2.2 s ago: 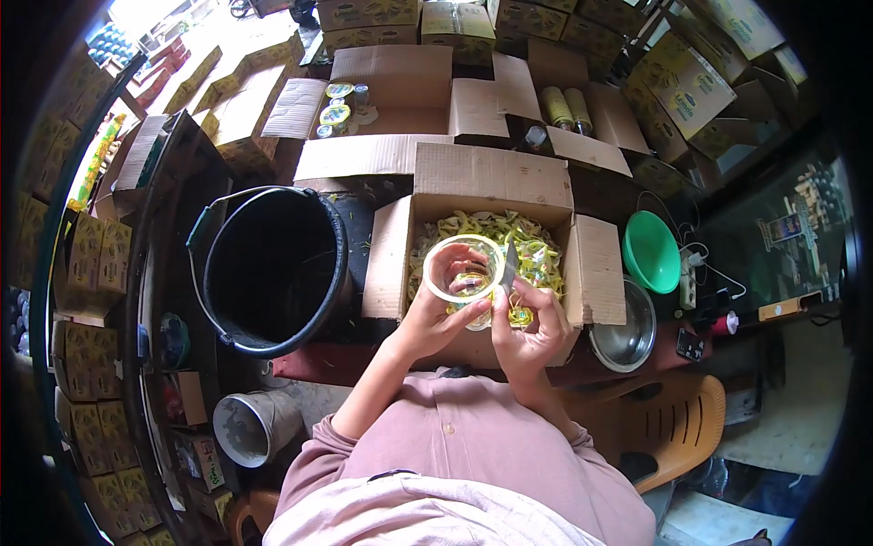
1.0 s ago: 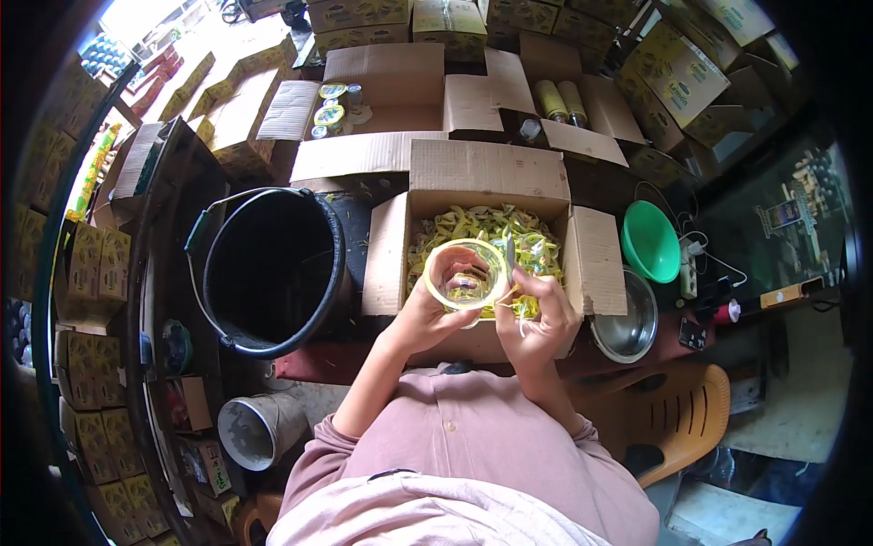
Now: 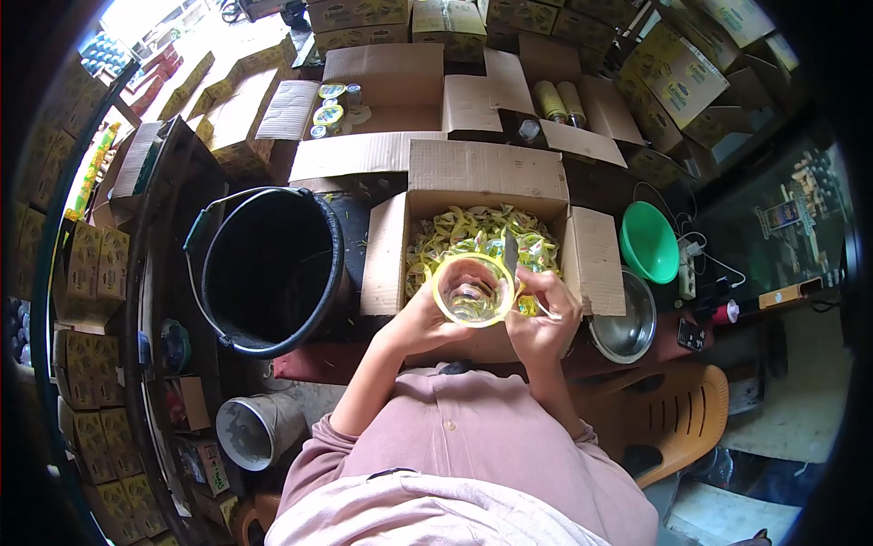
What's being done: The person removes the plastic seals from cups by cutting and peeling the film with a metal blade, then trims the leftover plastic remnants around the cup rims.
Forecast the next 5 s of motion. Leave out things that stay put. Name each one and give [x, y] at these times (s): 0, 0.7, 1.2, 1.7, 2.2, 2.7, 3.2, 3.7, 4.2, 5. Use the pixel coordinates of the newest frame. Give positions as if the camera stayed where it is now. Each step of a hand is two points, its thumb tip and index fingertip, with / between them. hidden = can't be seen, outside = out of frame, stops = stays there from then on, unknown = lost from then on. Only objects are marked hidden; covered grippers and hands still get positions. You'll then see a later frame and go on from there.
clear plastic cup with yellow rim: [472, 291] [451, 300] [446, 276] [447, 265] [441, 268] [453, 271] [446, 259] [441, 261] [439, 257] [433, 261]
metal blade: [510, 254] [512, 253] [523, 252] [522, 271] [585, 291] [582, 306] stops
left hand: [479, 328]/[483, 265] [434, 303]/[453, 251] [432, 298]/[448, 237] [466, 298]/[444, 233] [462, 293]/[435, 239] [474, 300]/[445, 243] [460, 284]/[421, 231] [456, 279]/[427, 236] [454, 277]/[417, 232] [415, 245]/[416, 231]
right hand: [508, 294]/[515, 270] [529, 277]/[536, 241] [522, 276]/[528, 254] [520, 283]/[527, 274] [580, 294]/[585, 290] [577, 312]/[597, 305] [495, 296]/[498, 283] [476, 287]/[482, 279] [494, 263]/[498, 260] [469, 286]/[469, 258]

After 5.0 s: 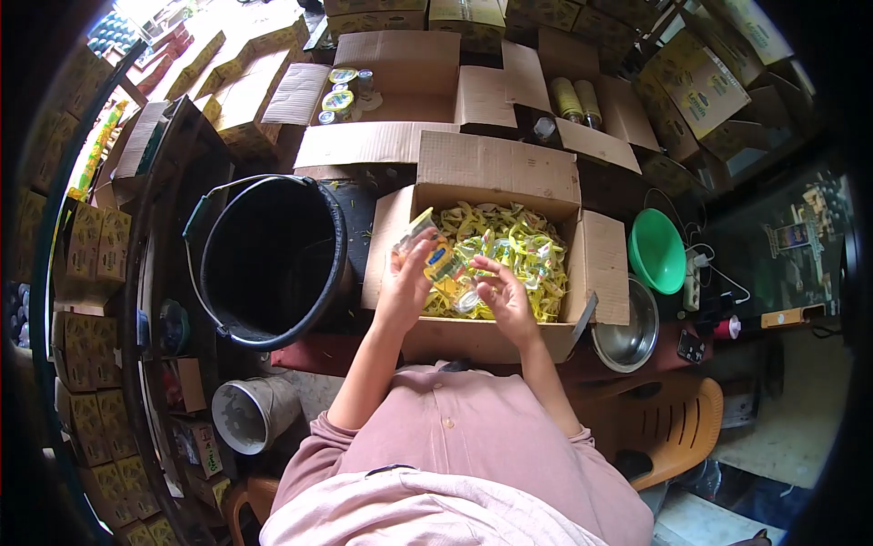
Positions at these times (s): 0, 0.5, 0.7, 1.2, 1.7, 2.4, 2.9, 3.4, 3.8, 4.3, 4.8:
clear plastic cup with yellow rim: [439, 262] [315, 238] [297, 249] [306, 247] [333, 194] [534, 134] [543, 128] stops
clear plastic cup with yellow lemon seal: [367, 86] [367, 86] [367, 86] [367, 86] [367, 86] [367, 86] [367, 86] [366, 86] [392, 82] [386, 268] [241, 298]
left hand: [421, 245]/[423, 229] [300, 317]/[261, 304] [261, 330]/[226, 337] [251, 313]/[221, 326] [252, 307]/[225, 319] [254, 301]/[231, 306] [260, 304]/[236, 302] [259, 277]/[230, 288] [263, 307]/[238, 308] [330, 296]/[380, 259] [226, 293]/[228, 266]
right hand: [474, 290]/[476, 260] [352, 262]/[349, 213] [328, 267]/[311, 235] [333, 282]/[317, 246] [367, 227]/[377, 185] [535, 132]/[544, 121] [477, 93]/[482, 72] [362, 90]/[363, 71] [396, 79]/[402, 65] [415, 331]/[435, 316] [588, 328]/[589, 339]

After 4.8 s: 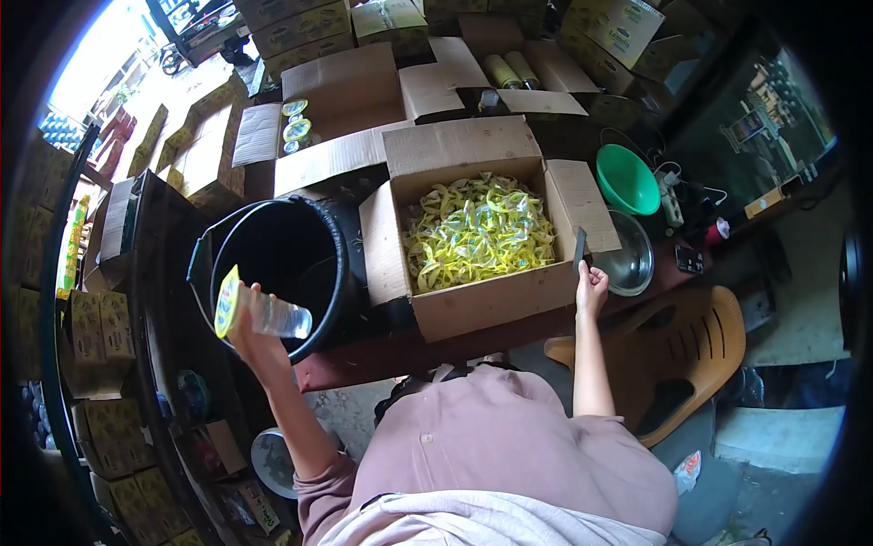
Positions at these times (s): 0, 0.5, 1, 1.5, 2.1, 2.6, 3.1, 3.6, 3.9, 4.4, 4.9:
metal blade: [580, 250] [555, 235] [284, 265] [249, 283] [252, 284] [269, 293] [271, 286] [270, 291] [274, 291] [280, 294] [288, 281]
clear plastic cup with yellow lemon seal: [259, 313] [259, 287] [261, 288] [259, 287] [258, 288] [256, 287] [276, 293] [276, 295] [277, 294] stops
left hand: [245, 308]/[240, 286] [285, 292]/[242, 275] [284, 292]/[243, 275] [283, 293]/[241, 274] [281, 293]/[240, 275] [279, 292]/[237, 275] [293, 308]/[260, 274] [293, 311]/[264, 275] [295, 312]/[264, 274] [298, 308]/[270, 275] [300, 307]/[272, 275]
right hand: [584, 259]/[589, 270] [551, 258]/[553, 255] [309, 287]/[295, 256] [285, 301]/[261, 284] [287, 303]/[265, 287] [313, 304]/[287, 289] [313, 270]/[275, 279] [305, 273]/[273, 289] [310, 269]/[278, 286] [307, 270]/[289, 285] [316, 255]/[300, 271]

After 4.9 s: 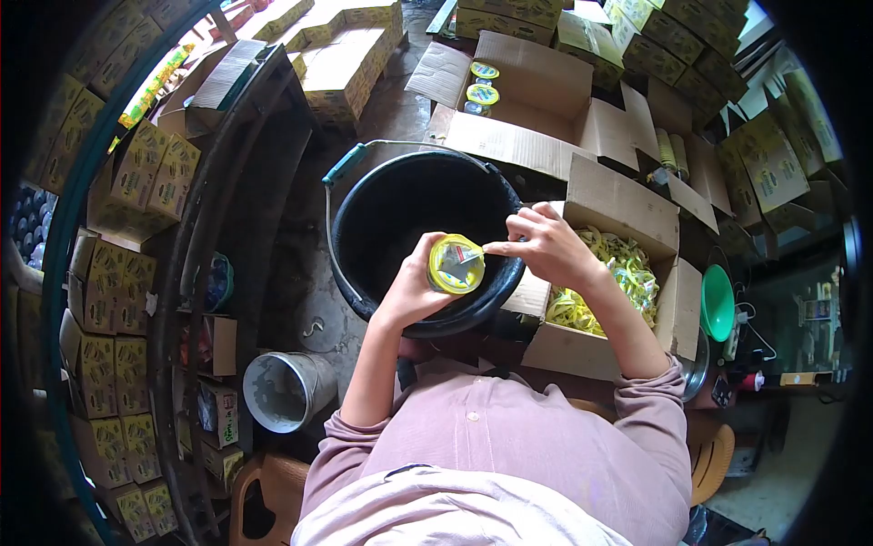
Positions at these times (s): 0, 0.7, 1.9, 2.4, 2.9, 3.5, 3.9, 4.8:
metal blade: [472, 255] [515, 248] [580, 281] [619, 299] [633, 297] [637, 296] [614, 310] [596, 253]
clear plastic cup with yellow lemon seal: [456, 265] [401, 248] [413, 260] [412, 287] [426, 282] [426, 284] [420, 298] [452, 256]
left hand: [471, 288]/[453, 239] [425, 257]/[431, 226] [424, 280]/[434, 243] [431, 314]/[415, 278] [449, 303]/[426, 273] [450, 304]/[421, 275] [443, 315]/[409, 289] [472, 246]/[450, 228]
right hand: [516, 248]/[490, 253] [549, 278]/[536, 257] [590, 311]/[600, 288] [623, 327]/[633, 310] [638, 323]/[646, 306] [632, 327]/[639, 305] [609, 339]/[616, 314] [592, 282]/[600, 257]

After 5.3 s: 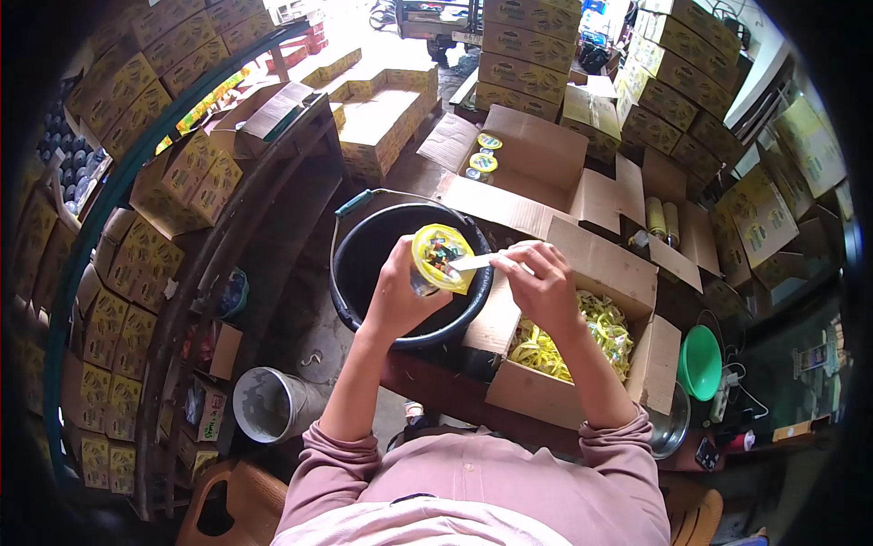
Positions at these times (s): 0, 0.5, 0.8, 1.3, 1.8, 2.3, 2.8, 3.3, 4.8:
metal blade: [475, 262] [503, 282] [528, 298] [549, 315] [574, 331] [634, 367] [649, 376] [653, 367] [650, 366]
clear plastic cup with yellow lemon seal: [439, 262] [482, 282] [510, 294] [536, 316] [559, 344] [610, 372] [629, 386] [640, 380] [634, 376]
left hand: [448, 287]/[429, 247] [492, 304]/[476, 257] [517, 318]/[504, 276] [537, 344]/[537, 293] [561, 375]/[573, 335] [603, 394]/[616, 349] [630, 410]/[640, 381] [632, 397]/[648, 393] [628, 397]/[641, 384]
right hand: [511, 269]/[497, 261] [536, 299]/[531, 282] [559, 316]/[555, 300] [569, 325]/[581, 294] [602, 333]/[612, 308] [645, 382]/[656, 361] [653, 387]/[662, 369] [659, 368]/[670, 353] [654, 369]/[666, 350]

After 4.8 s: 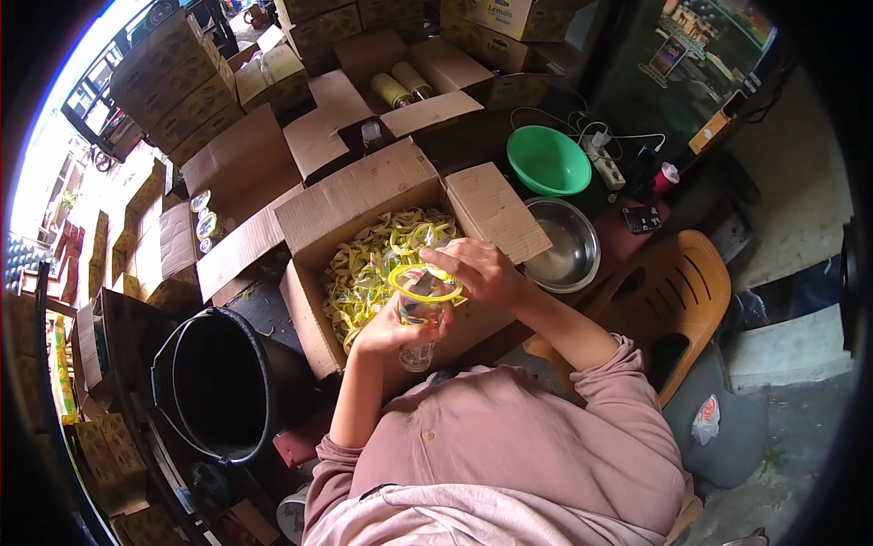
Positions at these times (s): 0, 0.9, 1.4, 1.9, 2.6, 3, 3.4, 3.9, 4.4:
metal blade: [427, 280] [409, 269] [419, 281] [418, 272] [415, 274] [419, 244] [423, 217] [415, 261] [420, 264]
clear plastic cup with yellow lemon seal: [423, 306] [413, 280] [411, 293] [414, 285] [409, 298] [397, 292] [391, 277] [399, 278] [411, 287]
left hand: [434, 334]/[444, 300] [426, 301]/[408, 256] [433, 318]/[421, 267] [428, 317]/[419, 270] [428, 327]/[428, 277] [414, 318]/[406, 263] [404, 306]/[374, 247] [404, 313]/[370, 252] [421, 324]/[389, 257]
right hand: [442, 273]/[424, 251] [441, 261]/[419, 241] [440, 269]/[420, 247] [452, 261]/[429, 241] [436, 261]/[419, 248] [461, 228]/[422, 192] [457, 227]/[429, 203] [451, 261]/[433, 248] [441, 259]/[433, 254]

